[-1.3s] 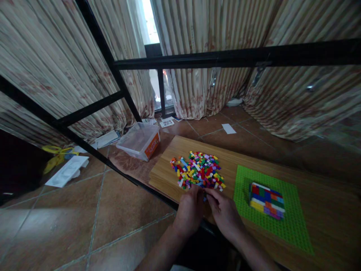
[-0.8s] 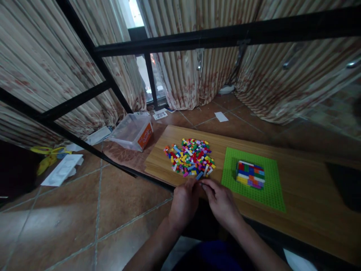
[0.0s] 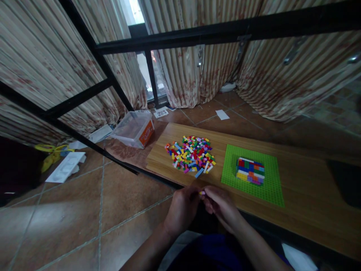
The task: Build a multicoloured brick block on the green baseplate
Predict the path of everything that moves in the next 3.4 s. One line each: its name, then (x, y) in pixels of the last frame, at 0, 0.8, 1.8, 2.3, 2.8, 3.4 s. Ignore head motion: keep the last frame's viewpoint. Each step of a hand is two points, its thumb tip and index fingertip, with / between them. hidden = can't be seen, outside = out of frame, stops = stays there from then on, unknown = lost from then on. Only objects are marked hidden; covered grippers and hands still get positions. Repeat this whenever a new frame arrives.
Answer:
small yellow brick: (202, 193) (194, 191) hidden hidden hidden hidden
left hand: (198, 195)/(205, 198) (195, 193)/(195, 195) (190, 150)/(191, 152) (186, 151)/(189, 150) (186, 155)/(190, 154) (185, 157)/(188, 156)
right hand: (205, 189)/(202, 196) (203, 194)/(202, 196) (198, 144)/(194, 144) (195, 144)/(193, 145) stops

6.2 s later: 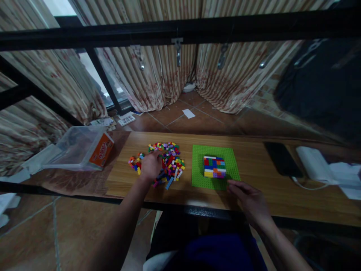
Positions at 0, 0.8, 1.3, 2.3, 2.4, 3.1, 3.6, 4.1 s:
small lime green brick: (228, 181) (225, 174) (220, 172) hidden hidden hidden (181, 170) hidden
left hand: (159, 157)/(162, 154) (183, 166)/(184, 159) (209, 182)/(212, 170) (211, 187)/(219, 171) (212, 186)/(219, 172) (214, 189)/(217, 172) (177, 193)/(181, 189) (176, 190)/(179, 188)
right hand: (229, 184)/(228, 181) (227, 176)/(224, 173) (220, 175)/(221, 170) (223, 172)/(222, 169) (222, 173)/(222, 169) (224, 174)/(224, 171) (186, 175)/(182, 172) (171, 167)/(167, 168)

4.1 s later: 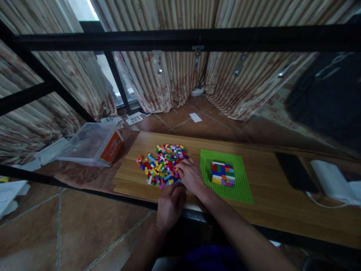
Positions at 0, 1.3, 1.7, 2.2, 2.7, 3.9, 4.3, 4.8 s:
white brick: (187, 178) (187, 178) (187, 178) (187, 178) (187, 178) (186, 179) (198, 187) (224, 180)
right hand: (179, 169)/(175, 170) (233, 181)/(232, 180) (234, 183)/(231, 181) (234, 178)/(234, 178) (231, 177)/(233, 178) (189, 179)/(185, 179) (202, 188)/(199, 189) (228, 184)/(223, 181)

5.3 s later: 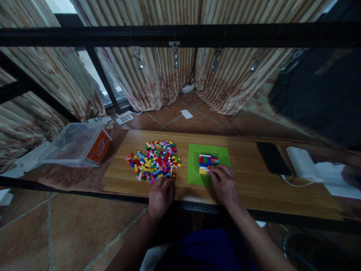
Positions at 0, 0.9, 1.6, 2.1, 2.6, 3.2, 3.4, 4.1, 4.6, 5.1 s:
small yellow brick: hidden hidden hidden hidden hidden hidden hidden (177, 178) (210, 182) (219, 168)
left hand: (172, 184)/(174, 181) (171, 184)/(174, 181) (172, 184)/(174, 181) (172, 184)/(174, 182) (171, 189)/(174, 186) (171, 192)/(175, 188) (173, 191)/(175, 185) (172, 189)/(175, 185) stops
right hand: (211, 172)/(209, 172) (211, 172)/(208, 169) (209, 166)/(216, 159) (211, 167)/(216, 159) (209, 170)/(211, 160) (179, 173)/(176, 170) (184, 168)/(181, 166) (178, 180)/(178, 181) (213, 182)/(208, 179) (219, 168)/(218, 170)

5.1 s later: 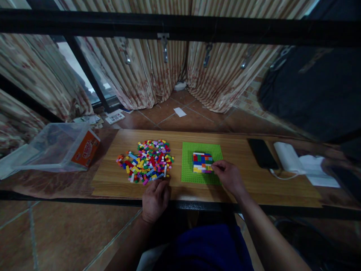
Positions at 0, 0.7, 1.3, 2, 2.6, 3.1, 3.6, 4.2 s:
long light blue brick: hidden hidden hidden (159, 180) (170, 181) (168, 177) stops
small magenta brick: hidden hidden hidden hidden hidden hidden (200, 189) (213, 168)
left hand: (166, 188)/(168, 184) (166, 189)/(168, 184) (166, 190)/(169, 186) (165, 196)/(168, 195) (147, 188)/(147, 182) (161, 187)/(163, 184) (201, 192)/(203, 186) (192, 182)/(191, 171)
right hand: (212, 166)/(211, 168) (211, 166)/(213, 164) (212, 168)/(214, 166) (163, 179)/(159, 176) (173, 179)/(170, 182) (174, 189)/(170, 187) (203, 192)/(201, 189) (213, 168)/(213, 167)

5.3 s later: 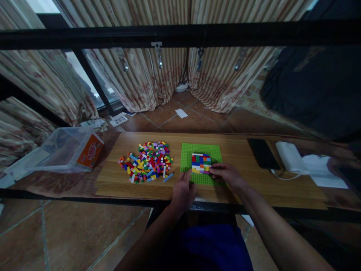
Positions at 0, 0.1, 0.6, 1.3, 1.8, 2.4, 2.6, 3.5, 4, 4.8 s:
left hand: (192, 185)/(192, 170) (192, 185)/(192, 170) (192, 185)/(192, 171) (194, 188)/(194, 174) (195, 190)/(195, 178) (196, 193)/(194, 180) (196, 192)/(194, 181) (151, 159)/(150, 154) (153, 158)/(156, 154) (180, 189)/(184, 184)
right hand: (208, 169)/(210, 168) (211, 168)/(211, 167) (221, 177)/(219, 168) (219, 177)/(218, 167) (221, 175)/(219, 166) (221, 175)/(219, 166) (220, 171)/(218, 163) (216, 156)/(213, 150) (214, 152)/(211, 148) (223, 152)/(221, 148)

